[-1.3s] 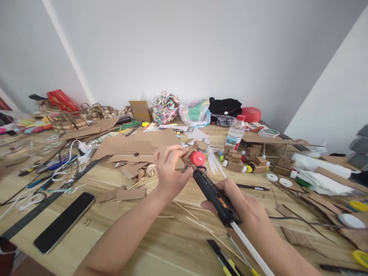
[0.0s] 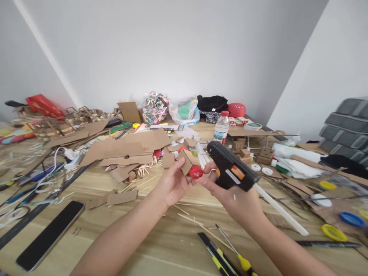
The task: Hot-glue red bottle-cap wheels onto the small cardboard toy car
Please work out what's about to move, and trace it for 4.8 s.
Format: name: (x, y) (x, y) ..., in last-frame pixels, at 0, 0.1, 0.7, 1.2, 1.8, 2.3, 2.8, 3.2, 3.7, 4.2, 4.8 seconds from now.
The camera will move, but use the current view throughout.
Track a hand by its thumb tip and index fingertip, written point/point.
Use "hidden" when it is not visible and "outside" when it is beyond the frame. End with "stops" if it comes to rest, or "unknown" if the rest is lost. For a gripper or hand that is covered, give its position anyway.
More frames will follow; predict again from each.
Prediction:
black hot glue gun: (231, 166) (233, 166) (231, 164) (227, 166) (230, 167) (247, 165) (240, 176) (238, 178) (238, 176) (241, 175) (240, 180)
cardboard toy car with red cap wheels: (189, 163) (189, 163) (191, 168) (195, 175) (195, 177) (189, 169) (186, 173) (185, 176) (185, 179) (187, 178) (196, 179)
left hand: (189, 155)/(190, 157) (189, 155)/(190, 158) (191, 165)/(196, 165) (197, 173)/(207, 173) (194, 174)/(202, 173) (183, 167)/(192, 164) (178, 168)/(192, 167) (178, 170)/(194, 168) (177, 173)/(187, 181) (179, 173)/(193, 173) (195, 178)/(200, 167)
right hand: (197, 173)/(207, 172) (197, 173)/(208, 172) (199, 170)/(208, 173) (198, 173)/(206, 174) (201, 169)/(210, 172) (230, 175)/(231, 185) (231, 189)/(231, 194) (231, 195)/(231, 200) (230, 189)/(227, 192) (230, 186)/(232, 192) (229, 190)/(222, 187)

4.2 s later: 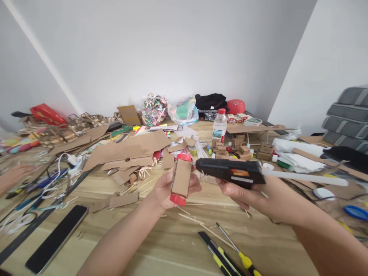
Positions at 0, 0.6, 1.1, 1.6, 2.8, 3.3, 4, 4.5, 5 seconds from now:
black hot glue gun: (232, 172) (231, 177) (232, 179) (229, 186) (225, 186) (228, 189) (231, 179) (236, 179) (232, 192)
cardboard toy car with red cap wheels: (182, 178) (191, 178) (192, 178) (189, 174) (186, 172) (186, 172) (192, 180) (192, 180) (186, 174)
left hand: (173, 173)/(189, 173) (189, 177)/(196, 166) (194, 179)/(196, 163) (189, 174)/(192, 162) (187, 172)/(191, 161) (187, 173)/(192, 162) (192, 180)/(197, 162) (192, 181)/(196, 162) (187, 175)/(192, 165)
right hand: (219, 183)/(226, 190) (217, 188)/(216, 185) (221, 190)/(215, 187) (210, 200)/(212, 192) (210, 204)/(221, 198) (211, 203)/(221, 197) (213, 197)/(227, 194) (216, 197)/(225, 190) (223, 214)/(229, 204)

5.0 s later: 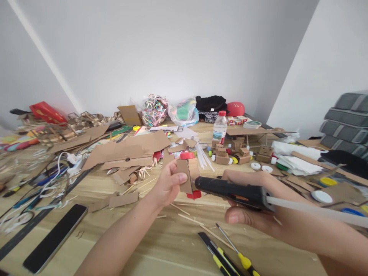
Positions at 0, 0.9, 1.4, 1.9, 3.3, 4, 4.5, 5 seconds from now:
black hot glue gun: (234, 192) (229, 195) (227, 185) (230, 182) (195, 201) (199, 203) stops
cardboard toy car with red cap wheels: (188, 175) (183, 167) (181, 164) (179, 162) (169, 152) (183, 162) (182, 161) (172, 156)
left hand: (190, 175)/(193, 165) (183, 166)/(188, 161) (178, 162)/(183, 159) (174, 159)/(185, 157) (169, 146)/(167, 152) (189, 160)/(174, 157) (186, 160)/(172, 158) (174, 149)/(169, 154)
right hand: (226, 213)/(231, 204) (216, 216)/(225, 207) (213, 202)/(228, 197) (217, 201)/(227, 195) (210, 210)/(199, 202) (198, 174)/(194, 177) (209, 172)/(206, 180) (256, 147)/(265, 156)

